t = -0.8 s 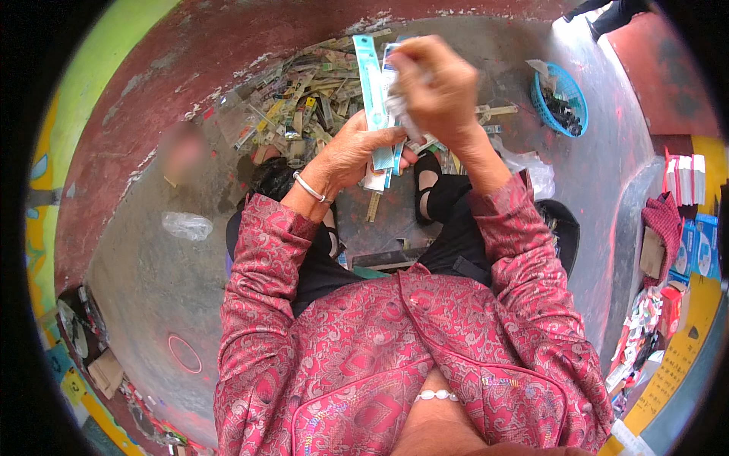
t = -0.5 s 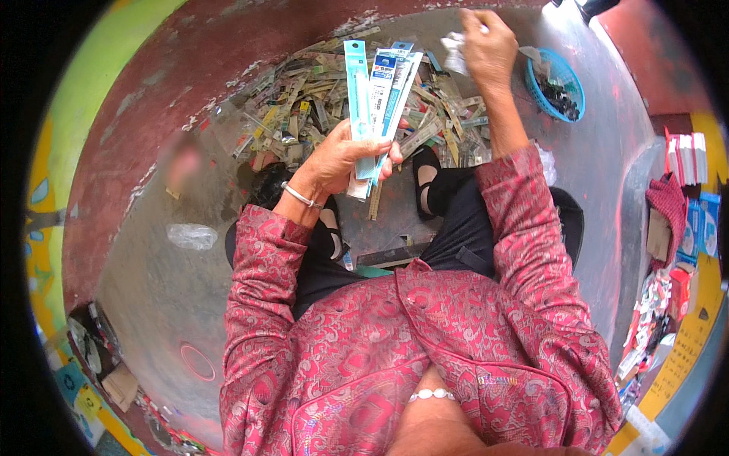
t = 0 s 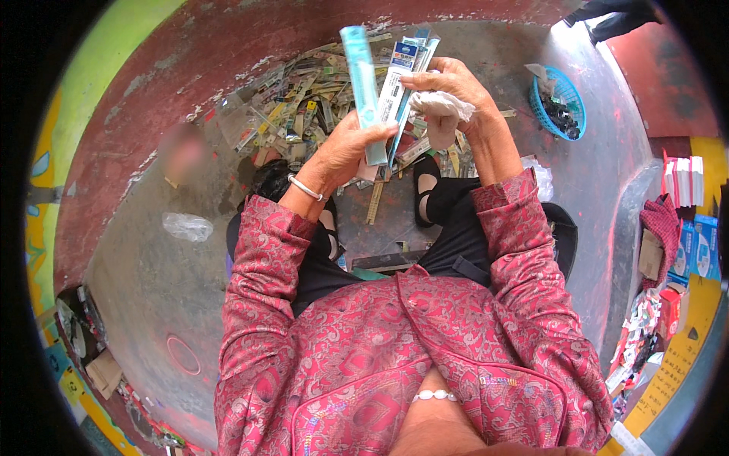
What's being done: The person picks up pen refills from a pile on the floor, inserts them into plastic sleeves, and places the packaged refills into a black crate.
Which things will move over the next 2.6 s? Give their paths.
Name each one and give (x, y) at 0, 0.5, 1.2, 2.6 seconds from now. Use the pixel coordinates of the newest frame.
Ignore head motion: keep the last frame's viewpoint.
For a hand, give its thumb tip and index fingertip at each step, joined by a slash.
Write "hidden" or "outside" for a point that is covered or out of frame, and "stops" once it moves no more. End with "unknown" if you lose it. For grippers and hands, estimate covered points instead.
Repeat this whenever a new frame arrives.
bunch of blue and white pen refill sleeves: (385, 96) (383, 99) (378, 103) (392, 121)
crumpled white cloth: (441, 113) (447, 108) (404, 100) (434, 115)
right hand: (402, 79)/(402, 78) (411, 71)/(401, 71) (402, 60)/(403, 54) (390, 98)/(380, 91)

